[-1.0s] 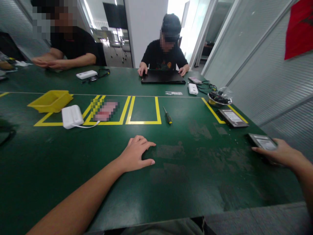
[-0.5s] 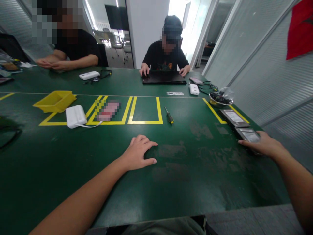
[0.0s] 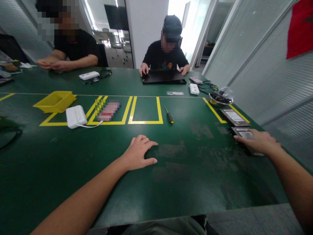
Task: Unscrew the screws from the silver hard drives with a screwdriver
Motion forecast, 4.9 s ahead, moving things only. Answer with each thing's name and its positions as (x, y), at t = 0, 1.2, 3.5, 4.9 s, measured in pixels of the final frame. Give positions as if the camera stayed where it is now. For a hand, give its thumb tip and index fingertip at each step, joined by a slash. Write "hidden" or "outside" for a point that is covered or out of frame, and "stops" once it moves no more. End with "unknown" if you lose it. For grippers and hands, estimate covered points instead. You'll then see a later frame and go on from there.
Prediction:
silver hard drive with white label: (247, 138) (242, 134) stops
right hand: (235, 134)/(248, 130) (239, 137)/(244, 143) (237, 139)/(243, 141) unknown

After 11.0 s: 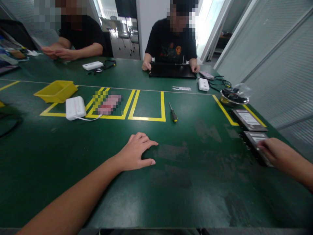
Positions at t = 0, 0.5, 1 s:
right hand: (260, 148)/(260, 149) (262, 156)/(270, 165) (265, 166)/(271, 176)

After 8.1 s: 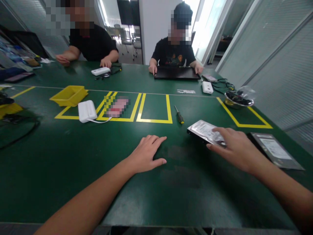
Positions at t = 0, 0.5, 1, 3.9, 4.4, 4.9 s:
silver hard drive with white label: (275, 149) (275, 149) (275, 149) (263, 132) (265, 138) (258, 139)
silver hard drive with white label: (215, 134) (177, 147) (167, 151) (169, 148) stops
left hand: (166, 161)/(167, 138) (167, 156)/(167, 141) (165, 151)/(162, 138) stops

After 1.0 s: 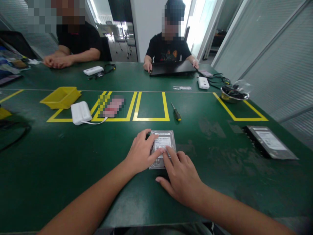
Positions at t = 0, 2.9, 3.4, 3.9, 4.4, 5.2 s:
silver hard drive with white label: (270, 142) (259, 125) (261, 131) (253, 132) stops
right hand: (159, 178)/(163, 152) (260, 133)/(264, 125) (261, 139)/(271, 135) (239, 127)/(244, 129) (236, 123)/(240, 127) (166, 133)/(167, 139)

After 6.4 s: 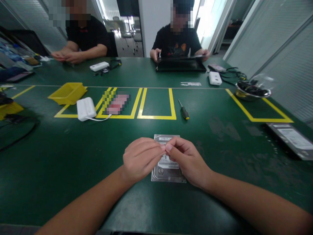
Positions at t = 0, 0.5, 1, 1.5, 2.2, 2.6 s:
black and yellow screwdriver: (184, 112) (184, 112) (184, 112) (184, 118) (212, 111) (204, 119)
left hand: (163, 153)/(166, 150) (156, 140)/(158, 141) (157, 140)/(158, 143) (157, 140)/(157, 143) (154, 135)/(155, 138) (155, 136)/(155, 138)
right hand: (166, 146)/(169, 154) (175, 129)/(176, 133) (181, 124)/(182, 121) (188, 124)/(191, 124) (235, 95)/(223, 104) (211, 103)/(208, 109)

